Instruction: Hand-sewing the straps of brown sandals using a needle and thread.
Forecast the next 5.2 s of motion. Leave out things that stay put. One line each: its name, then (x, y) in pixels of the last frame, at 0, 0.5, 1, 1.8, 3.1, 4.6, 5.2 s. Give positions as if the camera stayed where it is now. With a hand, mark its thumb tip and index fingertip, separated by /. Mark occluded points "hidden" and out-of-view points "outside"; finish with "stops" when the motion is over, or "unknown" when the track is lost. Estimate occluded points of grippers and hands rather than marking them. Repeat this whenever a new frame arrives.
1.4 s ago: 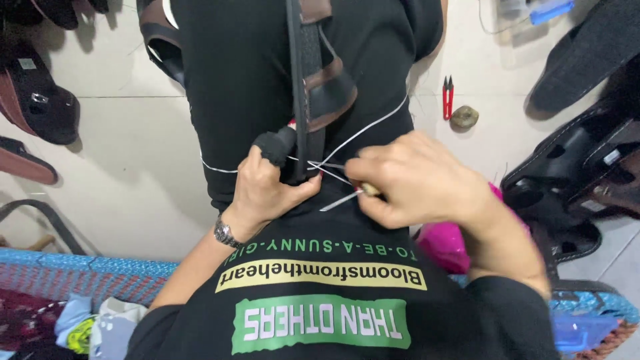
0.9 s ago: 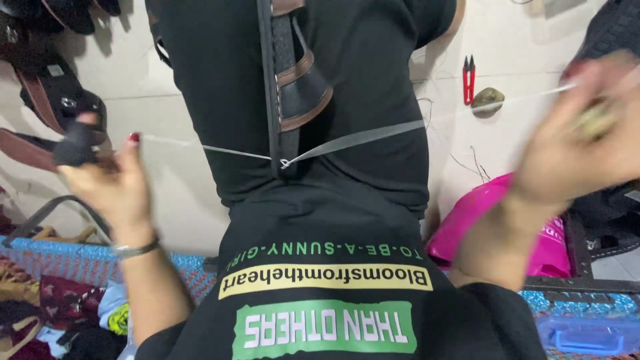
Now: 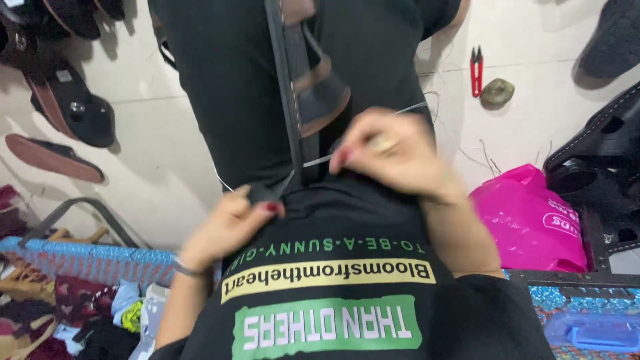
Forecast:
black sandal with brown straps: (303, 80) (298, 78) (297, 76) (288, 72) (298, 77) (305, 73) (308, 71)
wooden-handled sewing awl: (380, 146) (352, 154) (320, 152) hidden (354, 159) (334, 138) (327, 150)
white thread: (316, 161) (371, 125) (371, 125) (317, 152) (309, 159) (369, 104) (297, 157)
left hand: (255, 207)/(246, 218) (304, 184)/(272, 101) (313, 174)/(282, 108) (304, 171)/(278, 151) (287, 213)/(300, 201) (316, 169)/(285, 100) (281, 175)/(285, 153)
right hand: (350, 150)/(354, 139) (354, 166)/(318, 145) (332, 169)/(304, 140) (405, 201)/(356, 146) (330, 157)/(336, 161) (335, 154)/(314, 130) (330, 154)/(325, 139)

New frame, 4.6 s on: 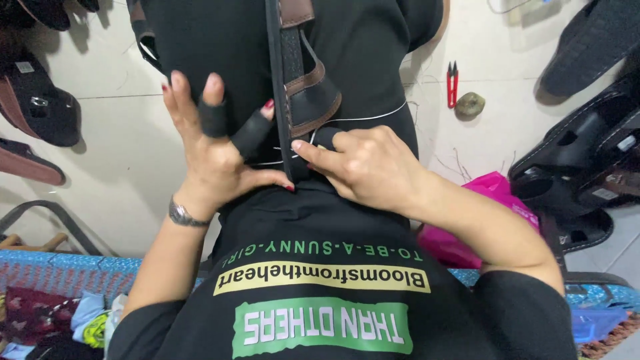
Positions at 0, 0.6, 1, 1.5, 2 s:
wooden-handled sewing awl: (320, 150) (312, 161) (334, 165) (332, 167) (346, 178)
white thread: (355, 119) (283, 166) (317, 141) (285, 158) (307, 154)
left hand: (299, 178)/(272, 109) (264, 184)/(269, 162) (304, 175)/(276, 155) (297, 185)/(260, 133) (300, 183)/(271, 134)
right hand: (320, 165)/(300, 141) (315, 165)/(311, 150) (343, 174)/(312, 154) (310, 167)/(306, 158) (340, 163)/(324, 153)

